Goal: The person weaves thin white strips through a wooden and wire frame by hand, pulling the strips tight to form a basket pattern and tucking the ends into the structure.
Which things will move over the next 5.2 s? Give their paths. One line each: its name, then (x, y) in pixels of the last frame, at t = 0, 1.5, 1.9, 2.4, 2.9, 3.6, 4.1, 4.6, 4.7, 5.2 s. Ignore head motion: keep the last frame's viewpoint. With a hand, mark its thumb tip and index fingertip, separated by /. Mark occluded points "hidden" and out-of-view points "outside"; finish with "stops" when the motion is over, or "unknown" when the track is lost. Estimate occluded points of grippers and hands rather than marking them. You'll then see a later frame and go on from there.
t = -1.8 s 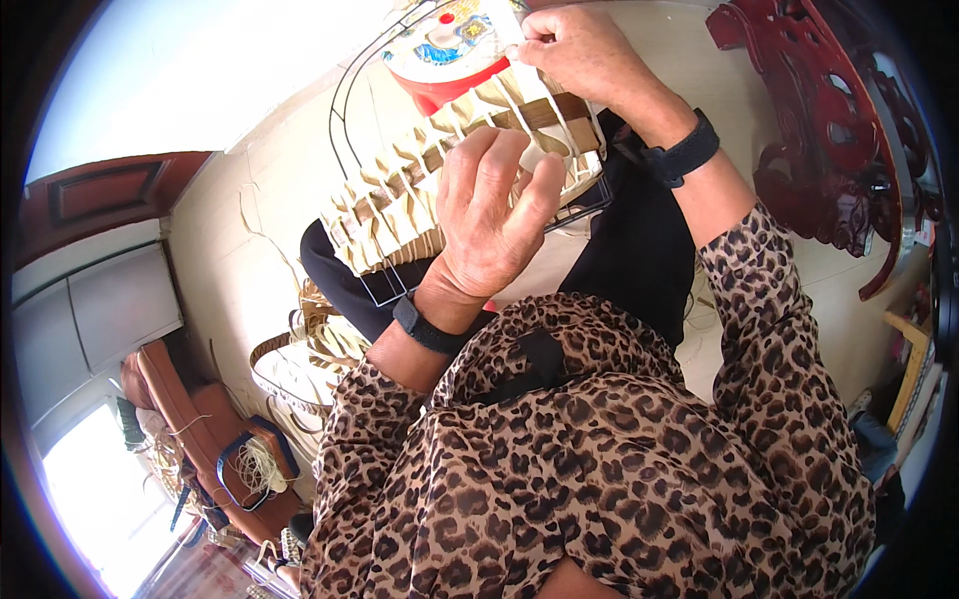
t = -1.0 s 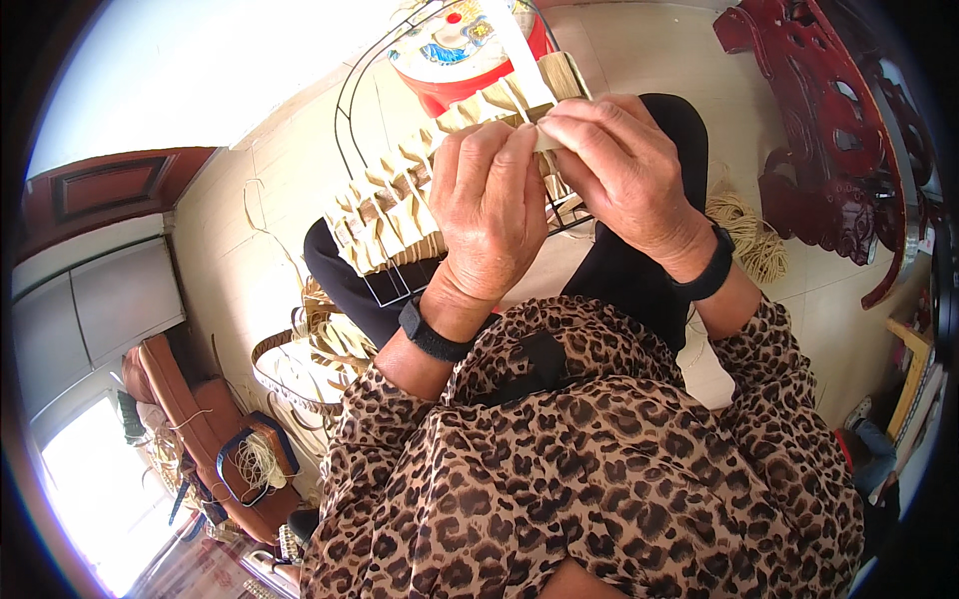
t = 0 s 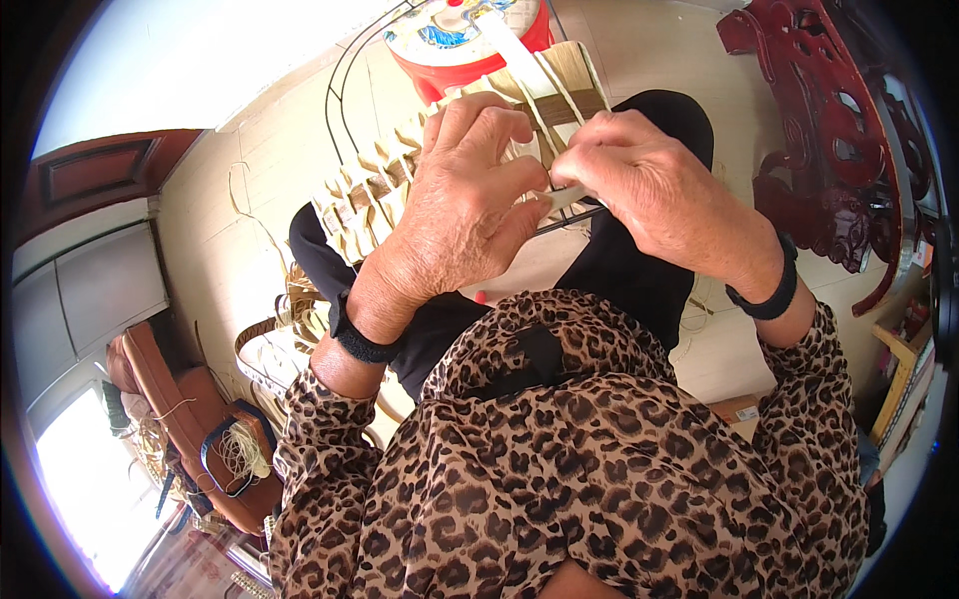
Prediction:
woven wire-frame basket: (420, 157) (450, 152) (448, 154) (502, 152) (512, 141) (487, 134) (523, 145) (475, 151) (477, 152) (475, 144)
white weaving strip: (517, 57) (547, 44) (531, 52) (535, 77) (532, 53) (509, 10) (537, 3) (515, 11) stops
left hand: (543, 191)/(546, 172) (564, 182)/(574, 154) (567, 175)/(577, 140) (526, 150)/(511, 92) (534, 140)/(523, 83) (489, 141)/(486, 62) (511, 138)/(527, 73) (457, 162)/(429, 84) (444, 195)/(413, 117) (460, 197)/(439, 117)
right hand: (602, 179)/(580, 159) outside (510, 22)/(499, 34) (513, 61)/(488, 49) (517, 56)/(513, 60) (533, 36)/(533, 41) (558, 72)/(551, 66) (577, 25)/outside (561, 48)/(557, 3) (519, 146)/(480, 95)

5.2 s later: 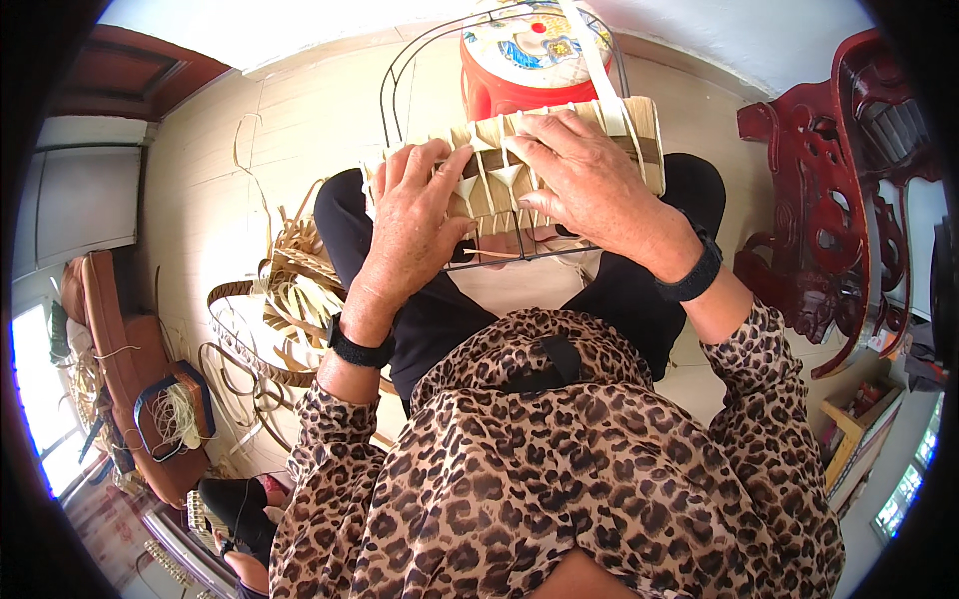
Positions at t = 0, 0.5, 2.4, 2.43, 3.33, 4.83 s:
woven wire-frame basket: (502, 168) (505, 171) (526, 178) (526, 178) (521, 172) (585, 191)
white weaving strip: (593, 67) (593, 67) (620, 45) (632, 34) (655, 200) (648, 19)
left hand: (469, 211)/(477, 132) (470, 218)/(475, 129) (585, 85)/(569, 98) (583, 85)/(569, 98) (602, 93)/(603, 94) (588, 149)/(583, 121)
right hand: (540, 181)/(523, 126) (612, 92)/(611, 51) (619, 71)/(628, 69) (621, 78)/(627, 65) (645, 188)/(652, 185) (595, 91)/(605, 85)

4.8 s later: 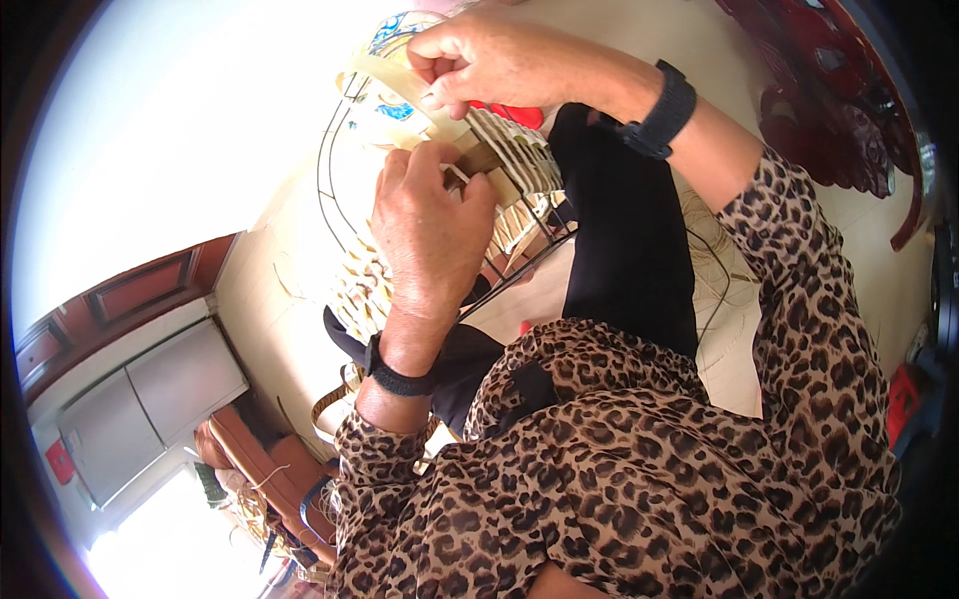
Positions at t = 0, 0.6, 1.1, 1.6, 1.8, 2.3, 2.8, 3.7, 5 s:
woven wire-frame basket: (506, 202) (496, 198) (505, 199) (519, 203) (390, 254) (402, 233) (486, 193) (466, 220) (479, 227)
white weaving strip: (375, 67) (393, 82) (416, 81) (394, 121) (400, 118) (505, 186) (537, 208) (580, 241) (562, 199)
left hand: (481, 168)/(462, 149) (478, 173)/(454, 148) (502, 186)/(485, 162) (511, 182)/(493, 162) (513, 183)/(497, 165) (513, 215)/(513, 206) (488, 172)/(466, 137) (458, 154)/(473, 123) (499, 159)/(464, 101)
right hand: (437, 127)/(445, 111) (446, 141)/(449, 127) (461, 155)/(480, 145) (447, 151)/(450, 137) (457, 159)/(460, 139) (556, 166)/(499, 136) (582, 249)/(563, 243) (642, 301)/(624, 304) (563, 190)/(585, 196)

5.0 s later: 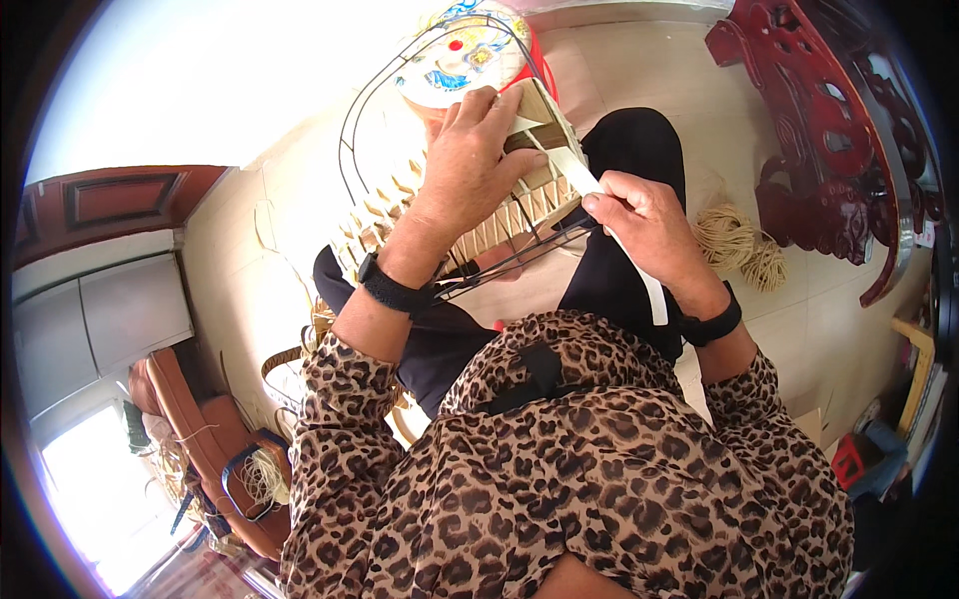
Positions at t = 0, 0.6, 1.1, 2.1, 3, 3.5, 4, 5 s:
woven wire-frame basket: (502, 202) (481, 182) (511, 183) (506, 213) (518, 205) (522, 191) (524, 175) (503, 181)
white weaving strip: (592, 195) (593, 234) (530, 259) (535, 222) (597, 189) (626, 284) (627, 264) (584, 177)
left hand: (540, 142)/(526, 77) (486, 109)/(485, 58) (420, 121)/(446, 97) (452, 170)/(472, 149) (501, 198)/(491, 157) (496, 204)/(491, 155) (517, 223)/(530, 204) (491, 208)/(490, 163)
right hand: (597, 186)/(613, 198) (613, 192)/(585, 192) (544, 286)/(546, 230) (553, 189)/(559, 181) (584, 180)/(604, 196) (589, 337)/(567, 291) (571, 319)/(532, 267) (592, 146)/(591, 139)

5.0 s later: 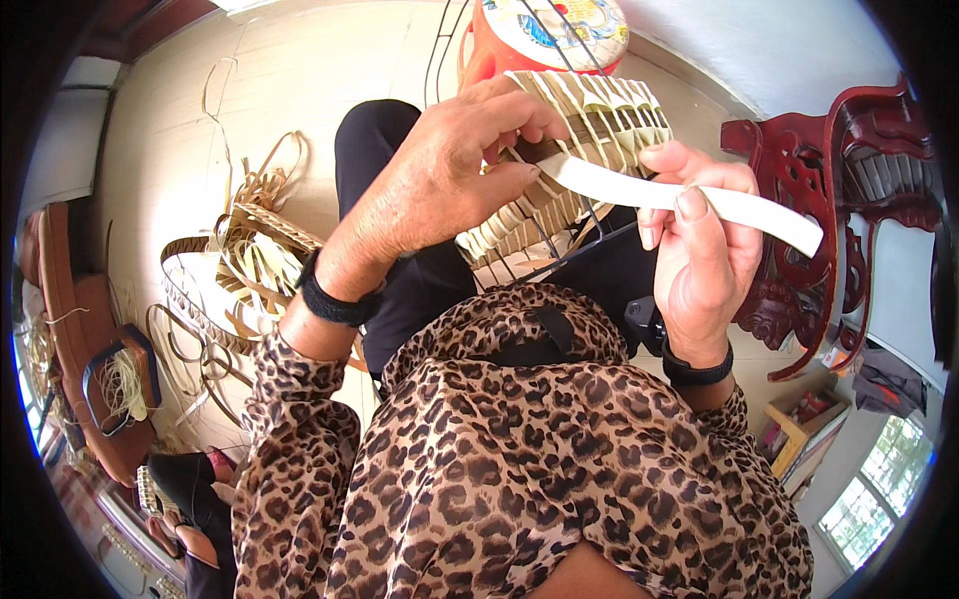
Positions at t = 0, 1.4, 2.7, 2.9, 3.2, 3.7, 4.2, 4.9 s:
white weaving strip: (674, 198) (676, 227) (660, 163) (668, 177) (664, 169) (689, 237) (688, 163) (673, 195)
left hand: (538, 164)/(569, 124) (526, 154)/(529, 151) (596, 191)/(594, 172) (566, 178)/(563, 138) (569, 172)/(561, 132) (585, 175)/(595, 145) (583, 178)/(582, 159) (531, 122)/(548, 113)
right hand: (702, 182)/(696, 172) (727, 222)/(711, 206) (708, 115)/(680, 120) (725, 133)/(702, 132) (721, 125)/(697, 126) (711, 245)/(730, 204) (661, 153)/(627, 158) (729, 140)/(698, 147)

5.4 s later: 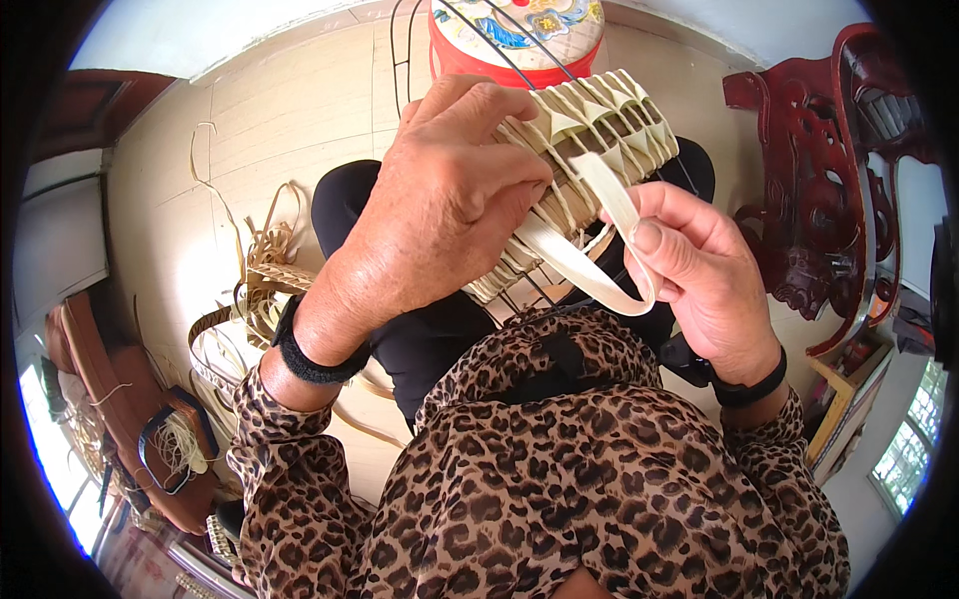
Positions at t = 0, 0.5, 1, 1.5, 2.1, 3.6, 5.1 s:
woven wire-frame basket: (566, 165) (575, 166) (564, 170) (550, 165) (547, 166) (539, 162) (535, 162)
white weaving strip: (629, 299) (603, 270) (601, 375) (584, 390) (575, 394) (570, 395) (565, 397)
left hand: (528, 173)/(549, 158) (529, 169)/(556, 158) (531, 204)/(538, 172) (523, 222)/(526, 177) (511, 231)/(513, 184) (508, 229)/(540, 198) (496, 227)/(542, 199)
right hand: (651, 204)/(613, 207) (608, 222)/(606, 225) (610, 218)/(616, 195) (578, 234)/(590, 200) (592, 234)/(604, 184) (585, 215)/(592, 185) (575, 209)/(589, 182)

